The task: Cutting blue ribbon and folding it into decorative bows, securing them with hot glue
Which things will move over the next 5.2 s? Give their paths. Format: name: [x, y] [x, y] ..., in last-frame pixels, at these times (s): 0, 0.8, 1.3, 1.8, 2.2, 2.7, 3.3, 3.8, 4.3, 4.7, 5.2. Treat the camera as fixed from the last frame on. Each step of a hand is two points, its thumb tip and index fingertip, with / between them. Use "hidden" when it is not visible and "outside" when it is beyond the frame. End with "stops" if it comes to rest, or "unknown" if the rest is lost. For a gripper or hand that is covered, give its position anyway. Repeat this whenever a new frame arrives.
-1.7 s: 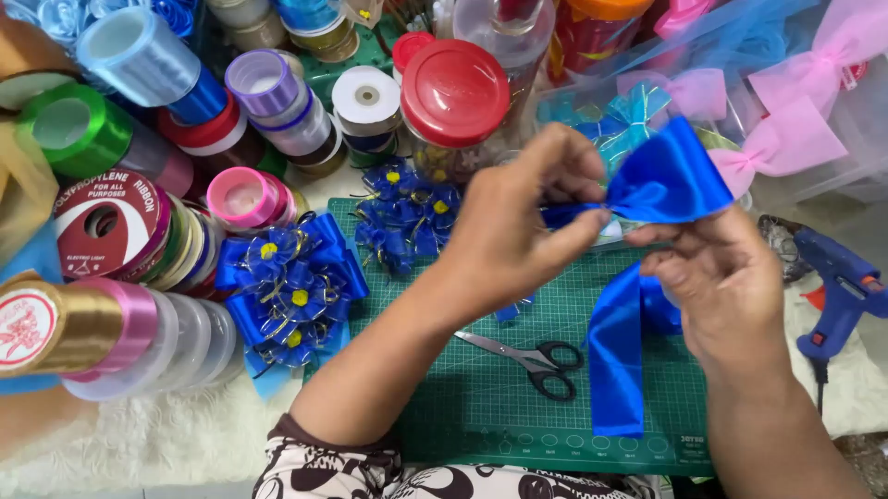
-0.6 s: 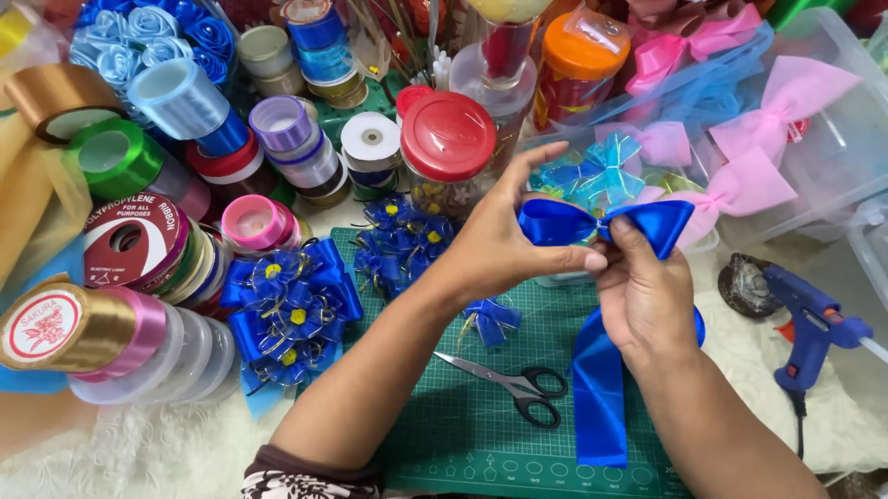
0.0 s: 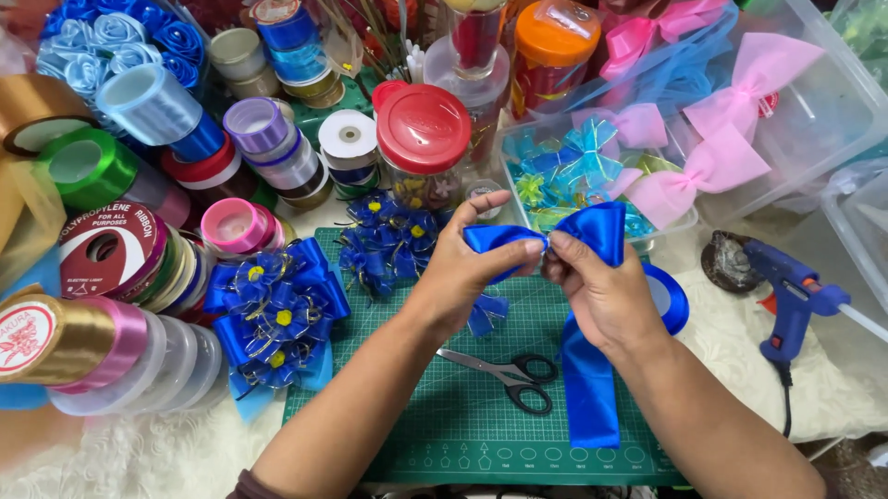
blue satin ribbon bow: [545, 241] [482, 265] [474, 272] [468, 271] [472, 272] [471, 271] [472, 272] [470, 270] [420, 244] [398, 233] [289, 192]
blue hot glue gun: [794, 292] [787, 296] [742, 336] [540, 338] [545, 339] [546, 338] [550, 339] [545, 339] [804, 310] [769, 280] [763, 286]
left hand: [538, 248]/[508, 199] [464, 272]/[451, 249] [461, 274]/[440, 247] [455, 272]/[427, 247] [458, 274]/[430, 248] [459, 275]/[431, 249] [459, 275]/[431, 249] [454, 272]/[428, 246] [404, 250]/[373, 228] [379, 241]/[347, 220] [257, 204]/[196, 182]
right hand: [552, 236]/[558, 239] [752, 315]/[772, 303] [713, 350]/[718, 335] [531, 356]/[537, 350] [533, 356]/[543, 348] [534, 358]/[543, 350] [537, 361]/[551, 345] [533, 359]/[549, 351] [775, 317]/[786, 325] [754, 289]/[769, 290] [610, 359]/[602, 331]

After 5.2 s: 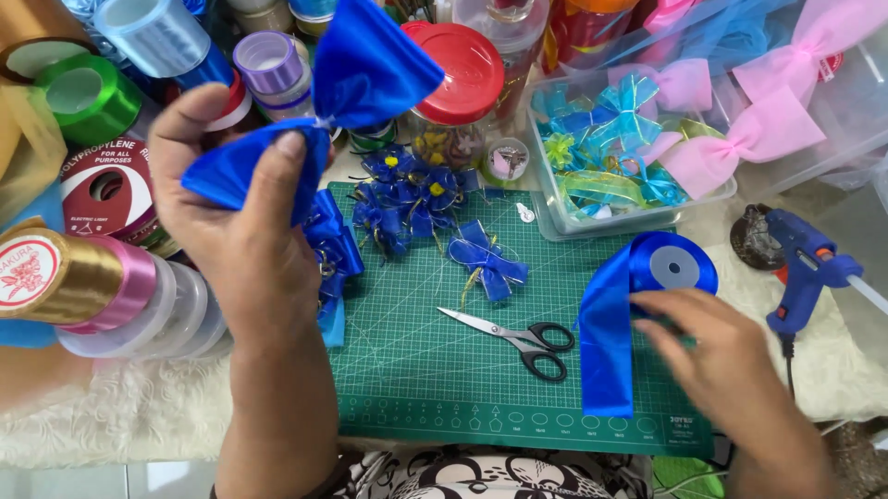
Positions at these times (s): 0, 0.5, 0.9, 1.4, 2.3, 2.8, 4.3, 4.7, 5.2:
blue satin ribbon bow: [322, 122] [410, 19] [415, 47] [504, 181] [495, 99] [484, 92] [472, 77] stops
sheer blue ribbon flower with yellow center: [486, 261] [477, 248] [529, 232] [579, 169] [506, 97] [507, 117] [433, 161] [413, 179] [435, 84]
left hand: [288, 133]/[219, 103] [371, 28]/outside [387, 54]/outside [485, 166]/[527, 110] [475, 102]/[450, 58] [462, 93]/[433, 52] [461, 83]/[417, 46] [438, 79]/[396, 49] [445, 81]/[413, 48]
right hand: [639, 329]/[632, 300] [507, 270]/[499, 264] [556, 223]/[550, 237] [591, 168]/[576, 175] [571, 135]/[540, 142] [535, 196]/[538, 143] [469, 209]/[460, 182] [450, 236]/[455, 223] [501, 192]/[494, 197]

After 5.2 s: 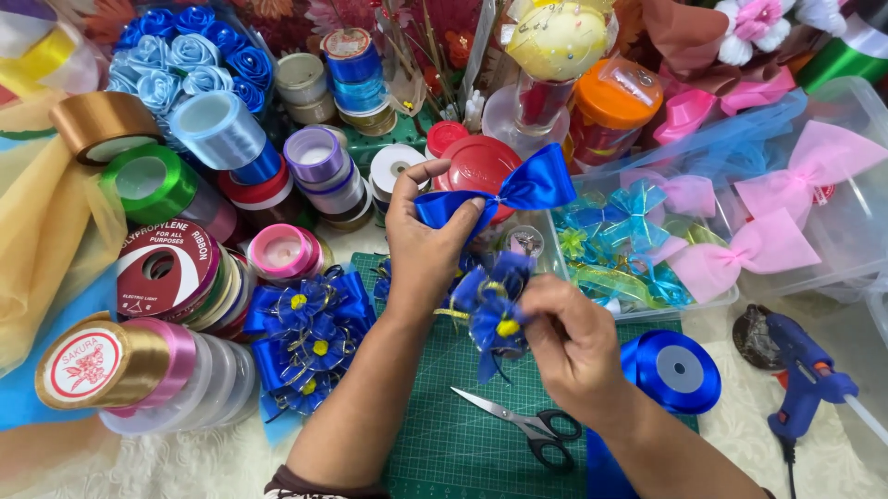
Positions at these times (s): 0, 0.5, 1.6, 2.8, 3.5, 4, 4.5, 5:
blue satin ribbon bow: [497, 198] [507, 208] [587, 300] [591, 300] [578, 263] [564, 253] stops
sheer blue ribbon flower with yellow center: [499, 317] [496, 347] [570, 339] [600, 330] [581, 271] [564, 257] stops
left hand: [478, 200]/[451, 167] [485, 209]/[461, 170] [554, 324]/[558, 313] [592, 358]/[572, 265] [571, 278]/[532, 198] [563, 268]/[525, 190] [562, 272]/[524, 186] [558, 266]/[513, 198]
right hand: [525, 313]/[519, 316] [512, 363]/[518, 348] [613, 335]/[612, 333] [610, 306]/[649, 290] [579, 280]/[604, 213] [566, 268]/[580, 232] [564, 272]/[587, 239] [560, 264]/[583, 236]

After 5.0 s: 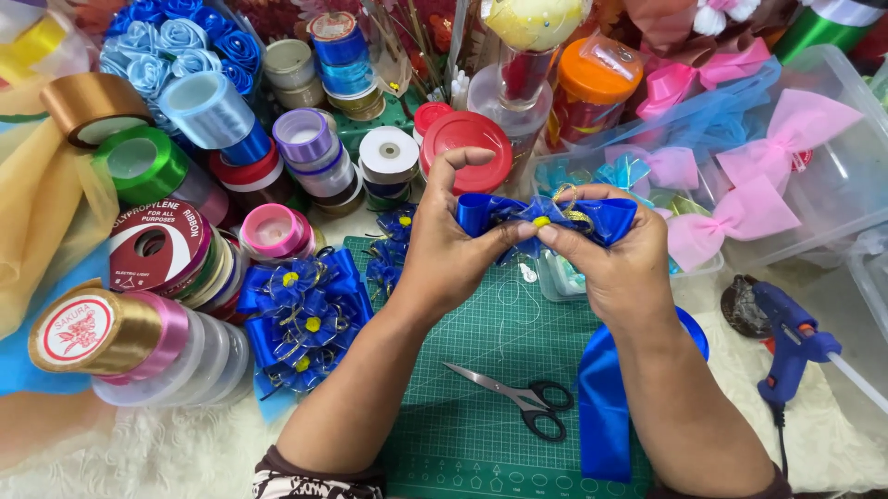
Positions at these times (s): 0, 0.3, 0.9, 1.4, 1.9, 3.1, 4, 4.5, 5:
blue satin ribbon bow: [544, 218] [544, 218] [545, 230] [540, 229] [544, 235] [524, 237] [539, 237] [537, 230] [543, 224]
sheer blue ribbon flower with yellow center: [542, 220] [543, 221] [545, 238] [539, 232] [539, 230] [530, 226] [545, 231] [539, 222] [543, 217]
left hand: [537, 224]/[492, 160] [531, 229]/[487, 162] [545, 258]/[500, 153] [534, 240]/[494, 129] [533, 240]/[489, 147] [527, 244]/[493, 132] [537, 241]/[503, 135] [521, 234]/[498, 149] [529, 227]/[493, 155]
right hand: [542, 229]/[564, 201] [540, 228]/[564, 199] [541, 249]/[568, 199] [538, 239]/[565, 201] [541, 237]/[572, 210] [529, 241]/[547, 213] [547, 244]/[565, 215] [542, 227]/[560, 206] [542, 224]/[572, 179]

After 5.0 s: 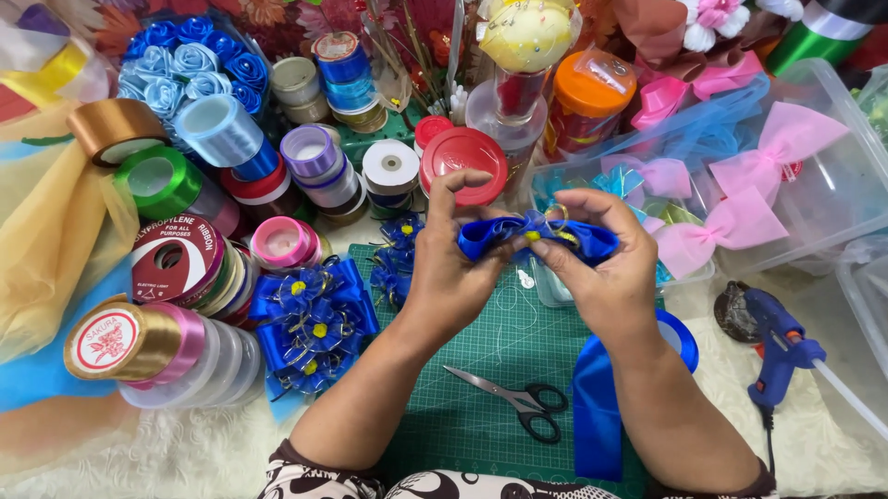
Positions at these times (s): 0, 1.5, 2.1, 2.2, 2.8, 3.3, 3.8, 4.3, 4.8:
blue satin ribbon bow: [536, 237] [544, 248] [536, 244] [538, 245] [506, 237] [413, 363] [413, 363] [408, 354] [408, 276]
sheer blue ribbon flower with yellow center: [533, 234] [539, 250] [531, 245] [532, 246] [507, 253] hidden hidden hidden [424, 269]
left hand: [519, 243]/[484, 177] [523, 259]/[494, 187] [517, 254]/[489, 182] [521, 255]/[493, 183] [498, 264]/[461, 174] [449, 240]/[406, 191] [272, 394]/[220, 366] [365, 354]/[307, 320] [331, 376]/[285, 349]
right hand: [533, 240]/[561, 198] [537, 253]/[568, 213] [529, 249]/[562, 205] [530, 250]/[561, 214] [574, 247]/[588, 222] [573, 242]/[585, 235] [478, 346]/[460, 318] [449, 350]/[429, 324] [449, 269]/[434, 262]

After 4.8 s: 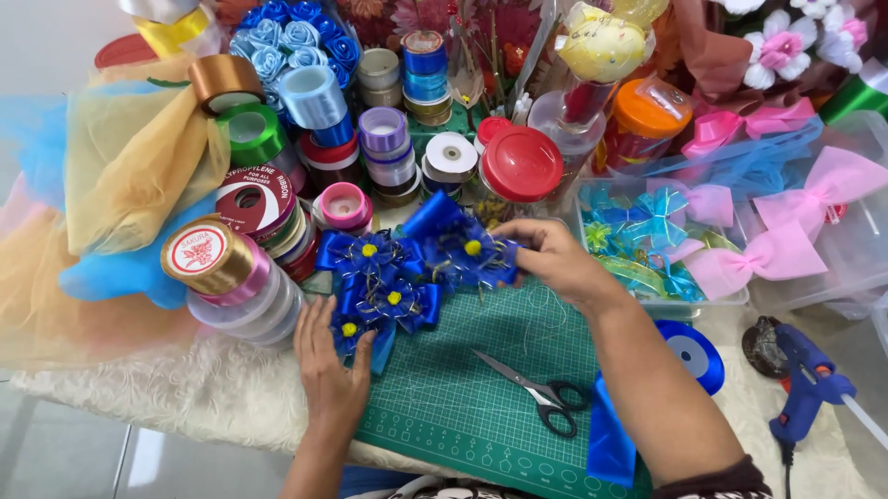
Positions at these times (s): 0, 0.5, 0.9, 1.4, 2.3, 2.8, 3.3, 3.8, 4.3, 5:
blue satin ribbon bow: [462, 245] [382, 264] [434, 229] [517, 277] [535, 242] [387, 257] [354, 302] stops
sheer blue ribbon flower with yellow center: [472, 248] [381, 264] [442, 228] [524, 272] [557, 233] [398, 251] hidden hidden hidden [365, 330]
blue satin bow with flower center: [368, 251] [368, 251] [393, 208] [478, 253] [482, 219] [356, 234] [341, 294] stops
blue satin bow with flower center: [393, 298] [393, 298] [393, 298] [414, 312] [554, 209] [377, 278] [357, 309] [356, 310] [350, 317] [350, 317]
sheer blue ribbon flower with yellow center: [502, 256] [502, 256] [502, 256] [502, 256] [502, 256] [502, 256] [502, 256] [502, 256] [550, 282] [544, 270]
left hand: [368, 334]/[331, 301] [385, 346]/[342, 310] [392, 317]/[342, 280] [384, 294]/[374, 288] [365, 304]/[339, 276] [420, 386]/[382, 360] [403, 326]/[402, 287] [422, 340]/[406, 302] [468, 350]/[455, 307] [488, 352]/[476, 311]
right hand: [495, 250]/[481, 244] [412, 258]/[400, 246] [442, 227]/[442, 206] [509, 274]/[511, 270] [540, 233]/[536, 227] [410, 264]/[406, 256] [439, 270]/[442, 234] [434, 285]/[438, 242] [531, 306]/[522, 255] [546, 278]/[537, 261]

